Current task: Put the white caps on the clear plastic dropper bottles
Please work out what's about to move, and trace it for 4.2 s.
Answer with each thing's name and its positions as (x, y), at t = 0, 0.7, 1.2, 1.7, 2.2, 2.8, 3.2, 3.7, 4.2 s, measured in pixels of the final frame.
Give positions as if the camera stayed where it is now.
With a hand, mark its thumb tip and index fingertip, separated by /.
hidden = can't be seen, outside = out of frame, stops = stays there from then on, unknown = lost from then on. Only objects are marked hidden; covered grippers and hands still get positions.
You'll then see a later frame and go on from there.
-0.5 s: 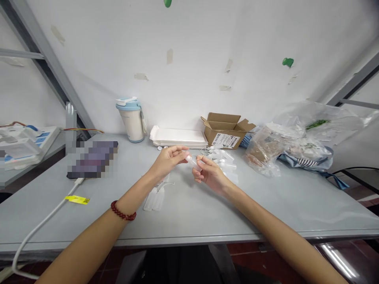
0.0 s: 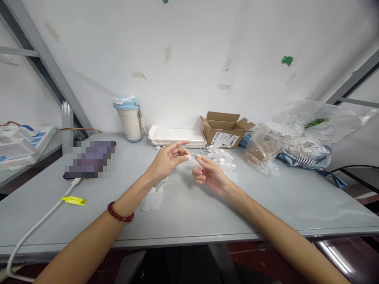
clear plastic dropper bottle: (195, 162) (195, 162) (194, 160) (194, 157) (194, 159) (194, 160) (194, 161) (205, 149) (221, 144)
white bottle cap: (188, 156) (188, 157) (186, 158) (185, 154) (186, 157) (188, 159) (188, 160) (198, 148) (215, 144)
left hand: (190, 157)/(191, 143) (191, 156)/(191, 145) (190, 156)/(189, 147) (188, 149)/(186, 155) (190, 155)/(186, 166) (192, 154)/(188, 167) (193, 156)/(189, 168) (176, 147)/(175, 153) (169, 152)/(171, 151)
right hand: (198, 159)/(201, 163) (199, 157)/(199, 163) (196, 163)/(194, 161) (201, 160)/(197, 156) (199, 160)/(195, 158) (201, 157)/(196, 160) (199, 159)/(195, 160) (209, 149)/(206, 150) (227, 143)/(224, 141)

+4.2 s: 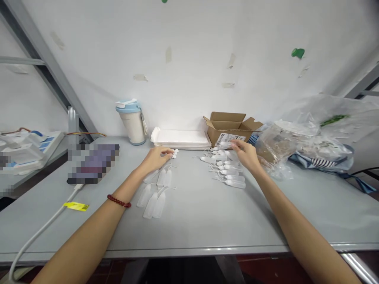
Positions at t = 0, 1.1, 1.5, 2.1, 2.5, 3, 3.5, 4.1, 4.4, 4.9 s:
clear plastic dropper bottle: (168, 178) (168, 178) (183, 167) (186, 162) (184, 163) (189, 163) (190, 160) stops
white bottle cap: hidden (163, 148) (167, 149) (180, 156) (181, 157) (182, 158) (183, 157) stops
left hand: (171, 154)/(174, 154) (166, 149)/(165, 147) (169, 148)/(168, 146) (181, 156)/(182, 153) (183, 157)/(184, 159) (185, 158)/(184, 158) (187, 156)/(187, 160) (190, 159)/(190, 161) (189, 160)/(189, 160) (187, 152)/(183, 168)
right hand: (232, 145)/(229, 142) (168, 182)/(165, 185) (183, 176)/(181, 177) (189, 174)/(184, 176) (194, 173)/(192, 177) (196, 162)/(195, 163) (198, 157)/(199, 159) (196, 156)/(196, 157) (195, 156)/(196, 167) (194, 155)/(198, 168)

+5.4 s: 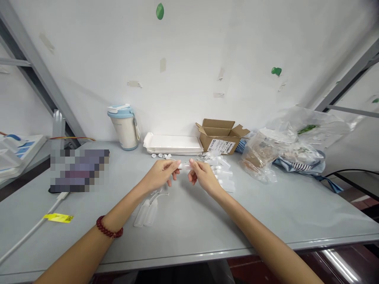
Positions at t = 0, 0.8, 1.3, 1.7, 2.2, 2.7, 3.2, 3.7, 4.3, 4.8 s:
clear plastic dropper bottle: (186, 168) (185, 164) (218, 150) (221, 161) hidden hidden hidden hidden hidden hidden
white bottle cap: (180, 166) (179, 163) (213, 149) (215, 160) hidden hidden hidden hidden hidden hidden
clear plastic dropper bottle: (154, 186) (154, 186) (154, 186) (154, 186) (154, 186) (153, 187) (181, 168) (181, 170) (184, 172) (187, 173)
white bottle cap: (153, 155) (154, 156) (154, 156) (154, 158) (149, 163) (152, 157) (165, 157) (177, 165) (178, 171) (182, 171)
left hand: (184, 163)/(180, 174) (174, 161)/(173, 165) (154, 158)/(159, 155) (153, 160)/(159, 158) (150, 164)/(153, 164) (157, 158)/(154, 158) (167, 158)/(165, 159) (179, 167)/(180, 166) (181, 168)/(177, 177) (184, 173)/(183, 173)
right hand: (190, 158)/(191, 173) (191, 161)/(194, 171) (223, 151)/(220, 147) (222, 164)/(221, 162) (212, 161)/(214, 161) (157, 185)/(151, 185) (182, 176)/(177, 176) (187, 180)/(178, 179) (186, 171)/(186, 169) (188, 166)/(192, 171)

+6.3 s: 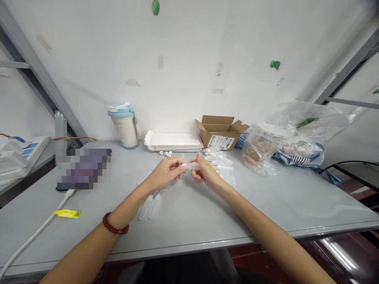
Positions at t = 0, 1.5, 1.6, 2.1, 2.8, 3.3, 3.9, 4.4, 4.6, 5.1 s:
clear plastic dropper bottle: (192, 166) (190, 163) (190, 164) (189, 165) (187, 165) (188, 165) (196, 157) (215, 153) hidden hidden
white bottle cap: (184, 166) (183, 163) (183, 164) (183, 163) (181, 164) (181, 164) (188, 154) (209, 151) hidden hidden
white bottle cap: hidden hidden hidden hidden hidden hidden (168, 155) (168, 155) (168, 156) (160, 170)
white bottle cap: hidden hidden hidden hidden hidden hidden hidden (171, 153) (171, 154) (172, 161)
left hand: (187, 167)/(188, 171) (187, 165)/(188, 168) (187, 165)/(188, 167) (185, 163)/(185, 170) (185, 160)/(180, 174) (185, 160)/(183, 172) (168, 154)/(169, 153) (162, 156)/(168, 152) (163, 158)/(169, 152) (161, 160)/(164, 159)
right hand: (195, 154)/(191, 165) (188, 163)/(190, 169) (188, 163)/(189, 170) (187, 162)/(192, 175) (187, 167)/(186, 166) (188, 165)/(186, 166) (194, 157)/(193, 163) (214, 151)/(211, 149) stops

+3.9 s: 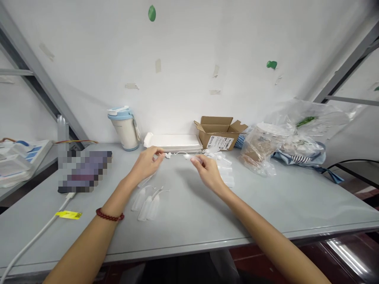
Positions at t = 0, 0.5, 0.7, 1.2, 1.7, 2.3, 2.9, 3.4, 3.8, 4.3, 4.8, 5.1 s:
clear plastic dropper bottle: (195, 159) (214, 154) hidden hidden hidden hidden hidden hidden hidden hidden hidden hidden
white bottle cap: (187, 156) (208, 152) hidden hidden hidden hidden hidden hidden hidden hidden hidden hidden
clear plastic dropper bottle: (145, 181) (145, 181) (145, 181) (145, 181) (145, 181) (144, 183) (150, 178) (185, 165) (183, 169) (183, 175) (184, 172) (183, 171)
white bottle cap: (161, 155) (162, 155) (163, 157) (160, 161) (148, 163) (148, 173) (154, 170) (179, 161) (177, 160) (176, 164) (179, 165) (179, 168)
white bottle cap: (168, 156) (168, 156) (168, 158) (160, 172) (160, 172) (160, 172) (160, 172) hidden hidden hidden hidden hidden
white bottle cap: hidden (171, 155) (170, 156) (169, 163) (169, 163) (169, 163) (169, 163) hidden hidden hidden hidden hidden
left hand: (167, 156)/(168, 155) (161, 158)/(168, 154) (163, 160)/(169, 154) (161, 162)/(164, 161) (153, 164)/(154, 162) (147, 178)/(150, 175) (157, 174)/(156, 171) (186, 166)/(183, 161) (183, 163)/(181, 160) (185, 164)/(185, 165) (185, 164)/(190, 160) (183, 163)/(189, 156)
right hand: (192, 158)/(192, 165) (213, 153)/(210, 150) (213, 154)/(211, 151) (214, 155)/(212, 149) (194, 165)/(190, 160) (194, 164)/(192, 163) (194, 163)/(192, 167) (182, 172)/(182, 158) (181, 175)/(185, 155) stops

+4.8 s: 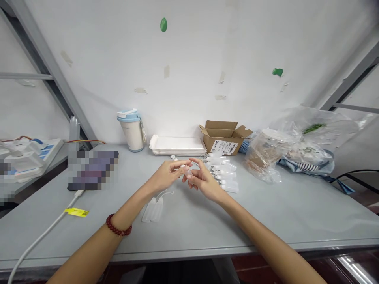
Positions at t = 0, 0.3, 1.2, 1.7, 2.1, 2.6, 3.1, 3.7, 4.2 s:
clear plastic dropper bottle: (188, 174) (187, 174) (188, 170) (188, 172) (189, 172) (191, 171) (191, 171) stops
left hand: (190, 166)/(194, 163) (187, 165)/(193, 159) (186, 166)/(183, 154) (185, 167)/(181, 165) (186, 168)/(184, 158) (187, 167)/(185, 153) (187, 169)/(188, 167) (188, 169)/(189, 166) (188, 165)/(183, 175)
right hand: (187, 175)/(187, 161) (186, 176)/(188, 159) (189, 172)/(189, 160) (188, 176)/(189, 161) (191, 170)/(190, 161) (191, 169)/(190, 161) (193, 168)/(189, 163) (194, 164)/(195, 170) (193, 165)/(191, 165)

